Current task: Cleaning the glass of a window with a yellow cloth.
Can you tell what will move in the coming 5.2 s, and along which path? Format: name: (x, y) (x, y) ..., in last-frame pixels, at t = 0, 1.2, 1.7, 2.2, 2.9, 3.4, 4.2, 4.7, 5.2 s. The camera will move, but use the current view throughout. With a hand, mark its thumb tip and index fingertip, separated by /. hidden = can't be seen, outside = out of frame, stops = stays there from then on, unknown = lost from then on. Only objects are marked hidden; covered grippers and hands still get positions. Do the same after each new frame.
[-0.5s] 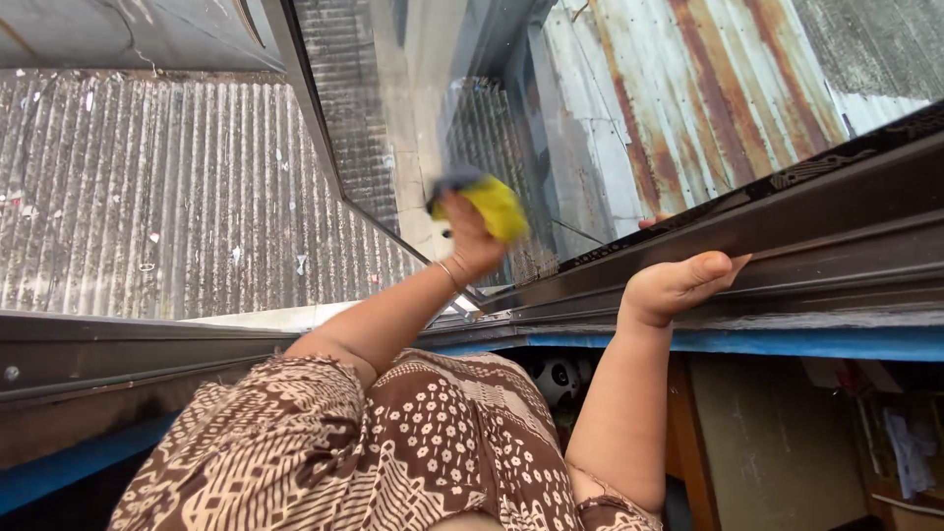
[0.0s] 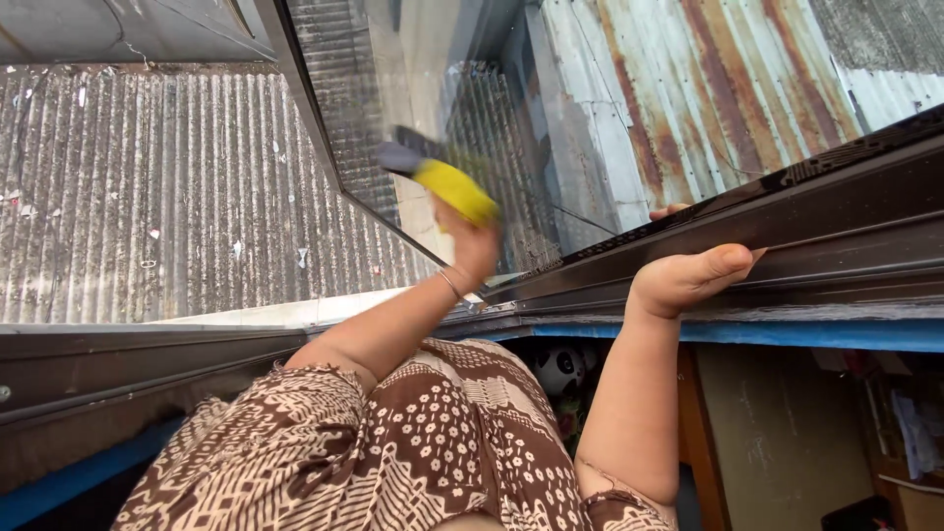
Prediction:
yellow and grey cloth: (443, 180) (423, 69) (433, 182) (308, 58) (407, 17) (441, 98) (341, 21) (615, 62) (418, 109)
left hand: (487, 208)/(438, 183) (474, 100)/(399, 64) (471, 204)/(431, 185) (336, 62)/(299, 54) (468, 72)/(416, 25) (503, 145)/(449, 101) (392, 50)/(329, 24) (607, 137)/(630, 72) (480, 147)/(417, 114)
right hand: (750, 262)/(777, 201) (740, 254)/(768, 196) (738, 253)/(770, 205) (736, 261)/(760, 195) (732, 244)/(766, 194) (729, 238)/(748, 192) (740, 247)/(754, 191) (736, 243)/(760, 214) (743, 241)/(771, 192)

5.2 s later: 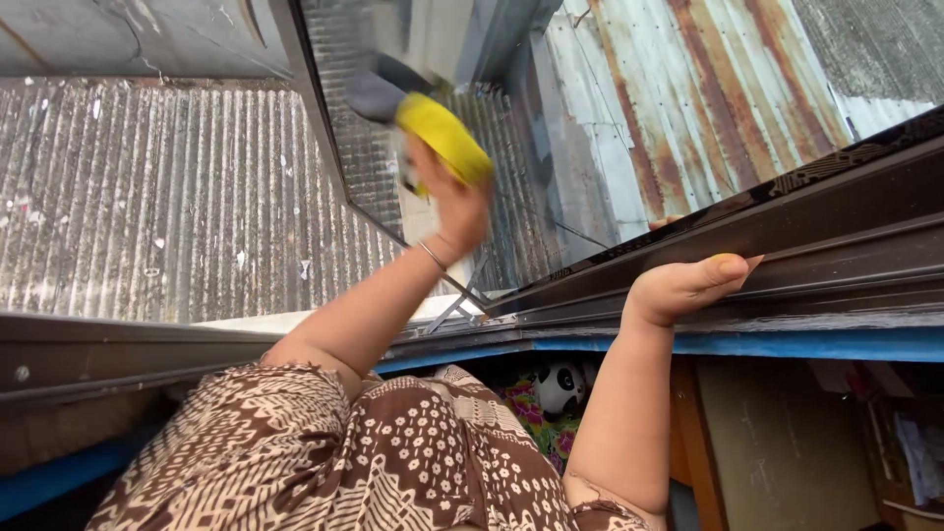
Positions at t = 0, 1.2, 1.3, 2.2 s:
yellow and grey cloth: (428, 127) (481, 230) (430, 201) (468, 46)
left hand: (487, 165)/(427, 131) (506, 233)/(480, 223) (442, 197)/(432, 193) (498, 79)/(469, 19)
right hand: (745, 266)/(772, 218) (773, 264)/(781, 210) (776, 268)/(780, 210) (766, 266)/(782, 210)

